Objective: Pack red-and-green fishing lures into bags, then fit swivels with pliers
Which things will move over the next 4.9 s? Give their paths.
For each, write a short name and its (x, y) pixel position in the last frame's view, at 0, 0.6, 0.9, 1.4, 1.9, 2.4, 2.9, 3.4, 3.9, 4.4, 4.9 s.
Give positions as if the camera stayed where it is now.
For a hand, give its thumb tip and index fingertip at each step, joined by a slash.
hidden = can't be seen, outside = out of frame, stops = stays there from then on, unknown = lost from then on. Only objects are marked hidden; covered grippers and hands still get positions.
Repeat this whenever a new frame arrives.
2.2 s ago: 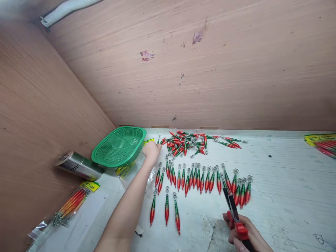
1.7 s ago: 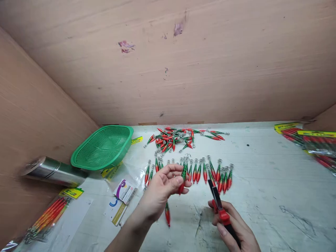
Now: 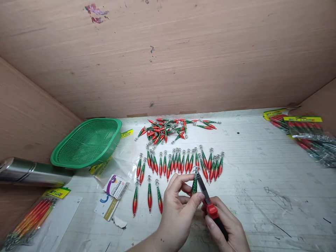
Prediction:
red-and-black pliers: (211, 206) (211, 208) (211, 206) (206, 207) (206, 206) (206, 206) (210, 209) (218, 209) stops
left hand: (200, 194)/(195, 179) (203, 195)/(197, 182) (202, 190)/(196, 181) (195, 187)/(193, 183) (193, 186)/(192, 183) (193, 185)/(190, 183) (196, 184)/(191, 178) (195, 187)/(195, 183) stops
right hand: (207, 215)/(199, 212) (208, 216)/(200, 219) (209, 215)/(199, 213) (204, 216)/(196, 212) (204, 217)/(195, 211) (205, 215)/(197, 213) (207, 219)/(197, 220) (215, 217)/(212, 217) (216, 218)/(211, 215) (216, 216)/(213, 222) (215, 215)/(210, 214)

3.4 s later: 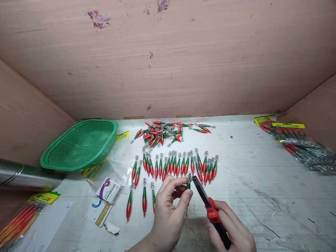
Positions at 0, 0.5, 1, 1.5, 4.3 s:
red-and-green fishing lure: (188, 188) (188, 187) (188, 187) (188, 188) (178, 187)
left hand: (189, 189)/(190, 185) (187, 191)/(191, 184) (188, 189)/(190, 185) (187, 189)/(191, 183) (181, 180)/(177, 174)

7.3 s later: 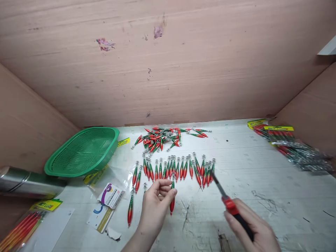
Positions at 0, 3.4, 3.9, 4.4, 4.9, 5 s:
red-and-black pliers: (229, 204) hidden hidden (216, 198) (218, 204) (217, 204)
red-and-green fishing lure: (172, 197) (150, 209) stops
red-and-green fishing lure: (138, 141) (138, 141) (136, 137) (170, 158) (195, 179) (196, 181)
left hand: (175, 190)/(170, 187) (150, 175)/(146, 170) (137, 130)/(134, 128) (167, 162)/(161, 159) (194, 184)/(190, 183) (195, 186)/(193, 186)

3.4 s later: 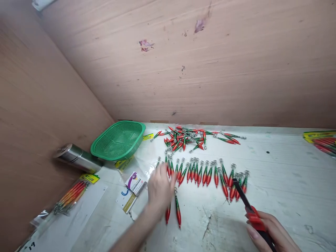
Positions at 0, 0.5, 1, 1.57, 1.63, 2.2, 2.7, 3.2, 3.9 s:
red-and-black pliers: hidden hidden (252, 218) (256, 227) (254, 226) (263, 229) (274, 225) (285, 224) outside
red-and-green fishing lure: (157, 135) (161, 133) (202, 160) (231, 190) (231, 192) (190, 206) (197, 213) (197, 213) hidden
red-and-green fishing lure: (226, 141) (226, 141) (226, 141) (226, 141) (226, 141) (226, 141) (230, 140) (230, 139) (251, 229)
left hand: (172, 172)/(168, 167) (162, 126)/(159, 125) (195, 164)/(187, 159) (228, 196)/(219, 192) (229, 197)/(222, 196) (189, 210)/(189, 207) (231, 151)/(231, 149) (239, 142)/(238, 141) (261, 251)/(231, 221)

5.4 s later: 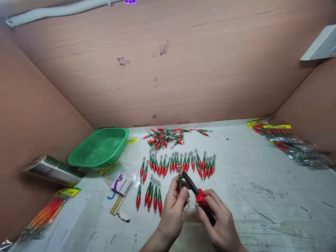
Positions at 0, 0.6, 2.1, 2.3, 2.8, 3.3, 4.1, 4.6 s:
red-and-black pliers: (200, 198) (197, 205) (194, 209) (192, 211) (191, 209) (191, 208) (192, 209) (192, 207)
red-and-green fishing lure: (181, 183) (173, 195) (170, 201) (167, 205) (163, 197) (161, 196) (160, 193) (157, 198)
left hand: (188, 185)/(188, 181) (182, 188)/(185, 178) (178, 192)/(185, 183) (177, 193)/(184, 182) (177, 192)/(184, 178) (176, 190)/(182, 177) stops
right hand: (199, 206)/(197, 211) (195, 212)/(192, 214) (193, 220)/(190, 224) (191, 220)/(187, 223) (190, 217)/(185, 218) (188, 216)/(184, 214) (190, 216)/(187, 219) (190, 215)/(186, 216)

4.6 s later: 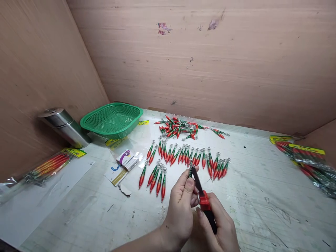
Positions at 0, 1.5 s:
red-and-black pliers: (204, 200) (225, 192)
red-and-green fishing lure: (191, 175) (173, 176)
left hand: (196, 176)/(200, 170) (166, 184)/(170, 177)
right hand: (201, 208)/(195, 208) (222, 200)/(220, 204)

